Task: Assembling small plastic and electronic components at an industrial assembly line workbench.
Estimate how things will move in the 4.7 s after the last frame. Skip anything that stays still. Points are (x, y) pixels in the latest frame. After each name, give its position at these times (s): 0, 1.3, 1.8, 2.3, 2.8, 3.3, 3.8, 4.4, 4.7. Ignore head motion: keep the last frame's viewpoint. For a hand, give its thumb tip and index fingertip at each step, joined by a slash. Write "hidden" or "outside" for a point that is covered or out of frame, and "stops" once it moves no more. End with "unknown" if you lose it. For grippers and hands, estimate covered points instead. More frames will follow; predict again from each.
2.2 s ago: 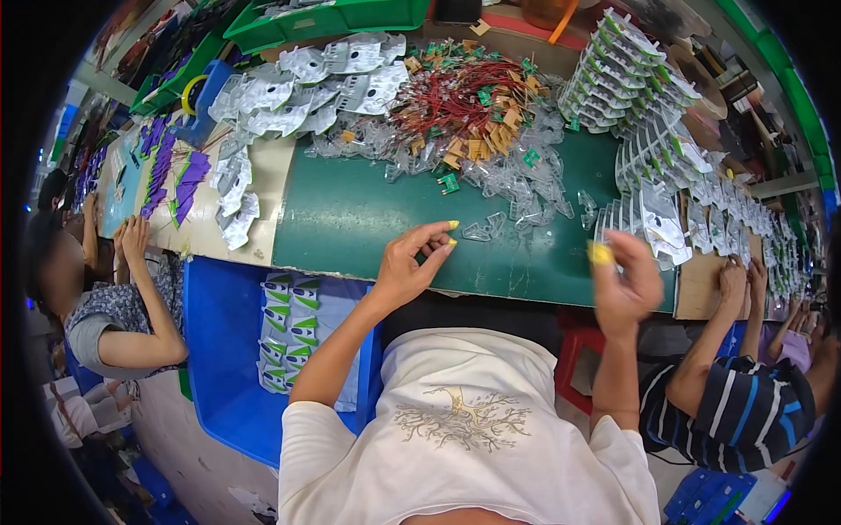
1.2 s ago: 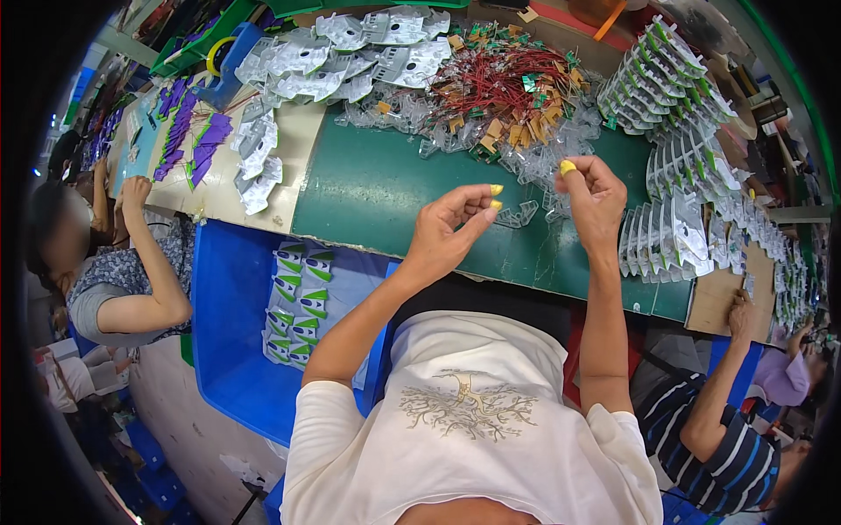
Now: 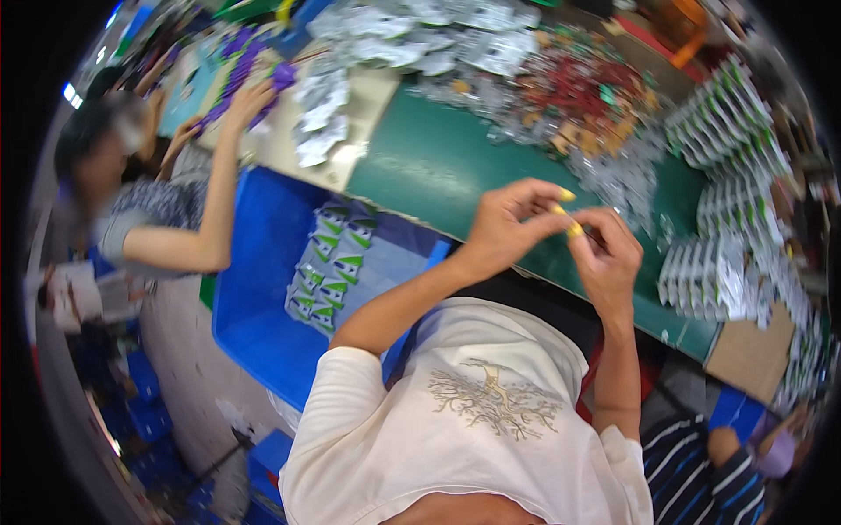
white plastic toy shell: (321, 96) (498, 225) (506, 231) (503, 235) stops
small circuit board with wires: (568, 217) (551, 233) (515, 231) (512, 226) hidden hidden hidden hidden hidden
clear plastic insert: hidden hidden (504, 136) (496, 153) (456, 171) (504, 196) (510, 207) (510, 212) (516, 213)
left hand: (562, 221)/(562, 198) (494, 263)/(506, 247) (507, 262)/(506, 235) (480, 166)/(477, 147) (456, 197)/(460, 178) (469, 221)/(491, 207) (482, 237)/(499, 226) (489, 236)/(498, 227) (498, 237)/(504, 189)
right hand: (575, 231)/(576, 221) (563, 244)/(561, 233) (527, 236)/(528, 229) (529, 240)/(518, 227) (533, 241)/(519, 227) (534, 239)/(522, 226) (532, 240)/(522, 227) (529, 234)/(529, 225) (528, 260)/(531, 237)

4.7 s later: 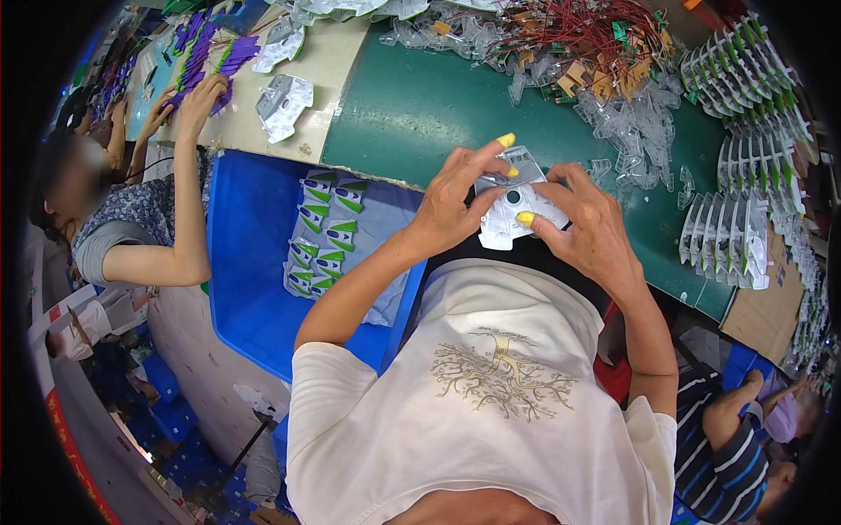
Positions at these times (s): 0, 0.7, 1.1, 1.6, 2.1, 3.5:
white plastic toy shell: (511, 199) (515, 204) (518, 208) (792, 186) (794, 187) (797, 125)
left hand: (501, 193)/(506, 139) (502, 194)/(525, 143) (491, 192)/(511, 141) (495, 162)/(500, 129) (508, 163)/(513, 145) (536, 163)/(539, 142)
right hand: (537, 219)/(540, 192) (533, 235)/(522, 220) (556, 224)/(561, 204) (807, 234)/(810, 226) (814, 223)/(816, 215) (635, 156)/(637, 145)

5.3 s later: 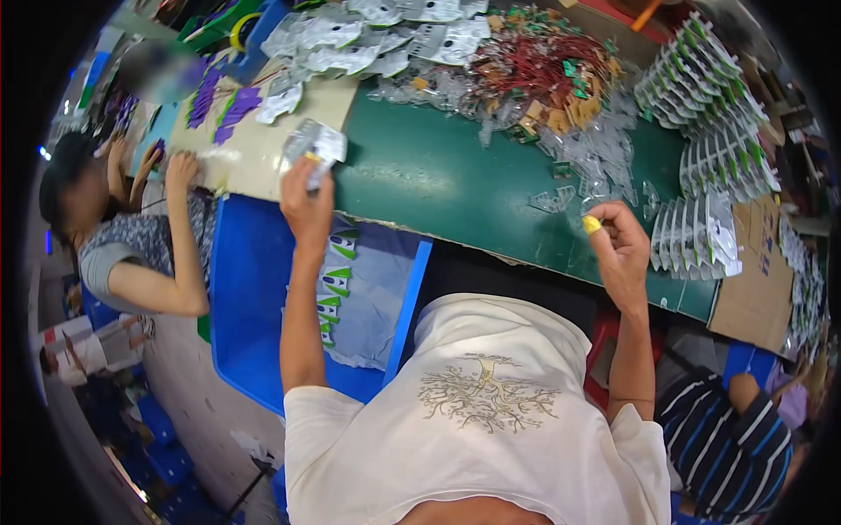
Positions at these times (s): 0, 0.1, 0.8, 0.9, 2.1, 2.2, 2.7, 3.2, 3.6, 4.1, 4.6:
white plastic toy shell: (315, 150) (375, 156) (532, 253) (532, 254) (545, 258) (544, 258) (549, 261) (551, 260) (556, 264) (707, 252) (726, 232)
small circuit board with wires: (586, 214) (598, 217) (543, 243) (545, 241) (549, 246) (550, 247) (547, 260) (544, 273) (542, 283) hidden hidden
clear plastic insert: (543, 202) (543, 202) hidden hidden (551, 228) (551, 228) (560, 235) (557, 231) (566, 239) hidden hidden
left hand: (332, 179)/(320, 164) (372, 192)/(364, 173) (535, 218)/(541, 203) (540, 207)/(547, 193) (522, 257)/(539, 242) (525, 255)/(541, 241) (533, 251)/(555, 215) (533, 254)/(562, 213) (535, 246)/(562, 207) (578, 518)/(643, 431) (654, 499)/(684, 417)
right hand: (585, 226)/(585, 221) (598, 228)/(598, 223) (550, 254)/(550, 243) (550, 252)/(550, 241) (563, 256)/(560, 247) (564, 252)/(564, 247) (560, 277)/(565, 254) (563, 292)/(558, 277) (588, 290)/(593, 272) (731, 291)/(741, 284) (753, 269)/(758, 258)

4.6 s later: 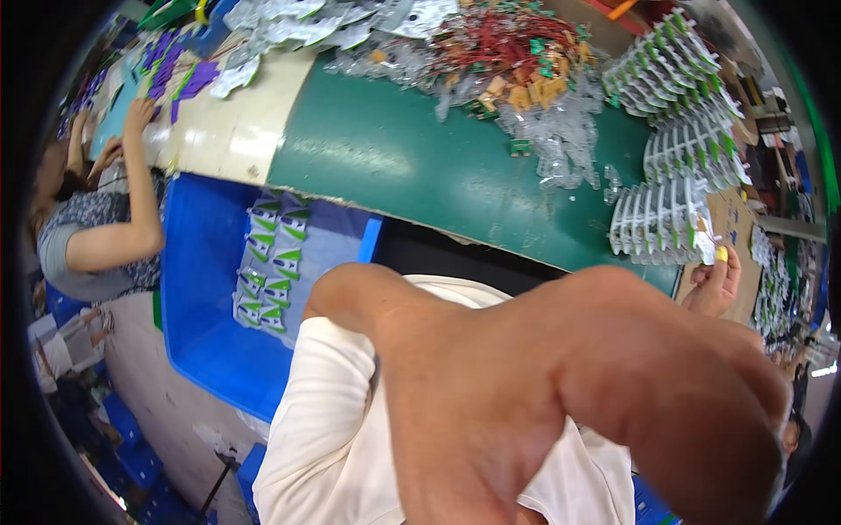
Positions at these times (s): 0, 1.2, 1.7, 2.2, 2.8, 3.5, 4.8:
small circuit board with wires: hidden hidden hidden hidden (520, 107) (551, 124) (525, 170)
left hand: (640, 505)/(671, 411) (525, 498)/(599, 417) (151, 316)/(194, 178) unknown
right hand: (718, 257)/(723, 246) (663, 269)/(674, 248) (516, 276)/(526, 234) (493, 256)/(495, 228) (531, 122)/(534, 115) (559, 133)/(553, 128) (537, 185)/(536, 170)

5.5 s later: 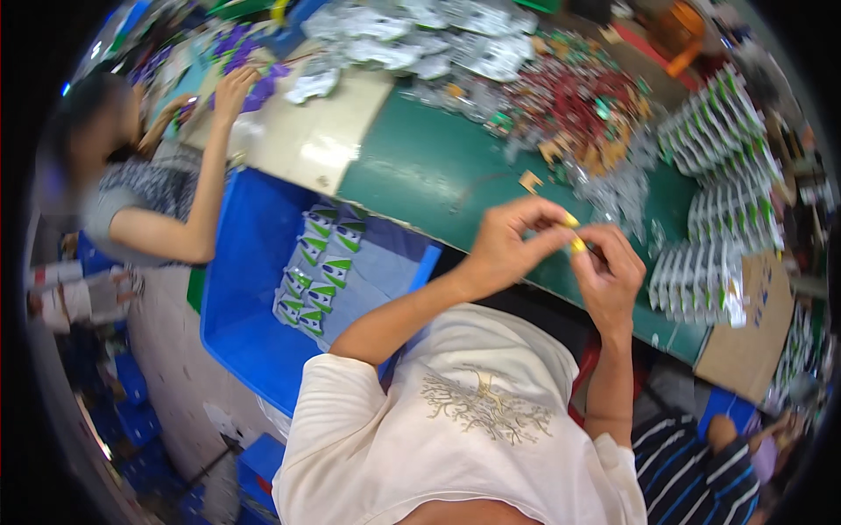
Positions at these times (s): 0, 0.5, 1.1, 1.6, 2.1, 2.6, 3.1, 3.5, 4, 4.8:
white plastic toy shell: (313, 83) (313, 83) (434, 177) (521, 252) (515, 256) (532, 269) (537, 272) (538, 274) (543, 273) (549, 277)
small circuit board with wires: (574, 234) (539, 221) (573, 247) (529, 250) hidden hidden hidden hidden hidden (522, 296)
clear plastic insert: hidden hidden hidden (512, 150) (510, 148) (491, 237) (544, 240) (546, 241) (550, 244) (554, 249)
left hand: (563, 236)/(563, 220) (483, 183)/(482, 158) (417, 208)/(428, 198) (508, 289)/(517, 268) (511, 156)/(506, 137) (486, 228)/(501, 220) (505, 261)/(523, 249) (521, 266)/(535, 254) (528, 266)/(558, 231) (516, 259)/(549, 227)
right hand: (579, 245)/(579, 235) (548, 230)/(547, 223) (577, 257)/(578, 251) (537, 261)/(541, 252) (538, 263)/(531, 250) (555, 274)/(548, 263) (559, 273)/(548, 260) (555, 266)/(559, 261) (558, 288)/(562, 270) (568, 303)/(575, 289)

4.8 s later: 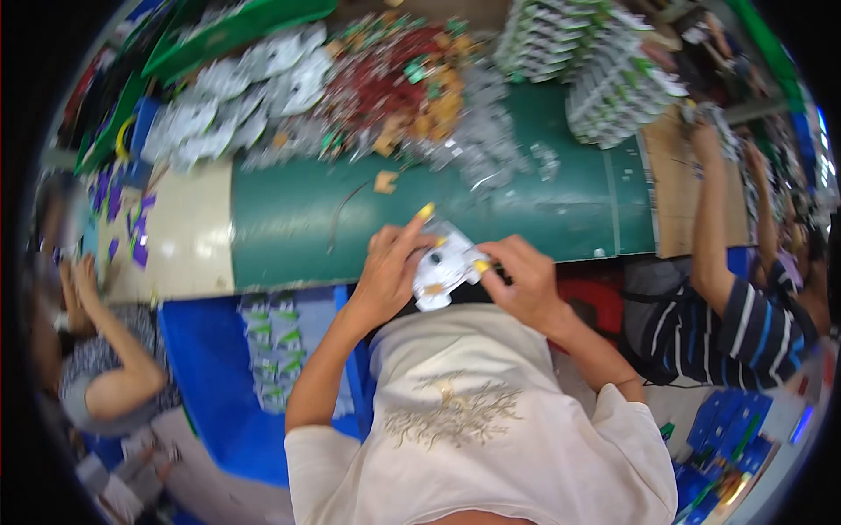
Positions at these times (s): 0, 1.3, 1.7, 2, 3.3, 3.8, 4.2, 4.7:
white plastic toy shell: (444, 261) (656, 76) hidden hidden hidden hidden hidden hidden
white plastic toy shell: hidden hidden hidden hidden (194, 148) (186, 139) (216, 144) (428, 249)
tan notched circuit board with wires: (385, 182) (385, 182) (385, 182) (385, 182) (401, 234) (438, 215) (453, 219) (457, 245)
left hand: (414, 257)/(424, 212) (410, 241)/(408, 228) (435, 274)/(434, 266) (410, 304)/(406, 294) (385, 235)/(392, 222) (215, 126)/(208, 104) (245, 169)/(249, 152) (426, 285)/(428, 258)
right hand: (486, 270)/(483, 255) (693, 80)/(691, 74) (434, 206)/(421, 199) (350, 232)/(332, 227) (404, 242)/(398, 236) (444, 222)/(442, 215) (459, 226)/(458, 222) (467, 253)/(465, 242)

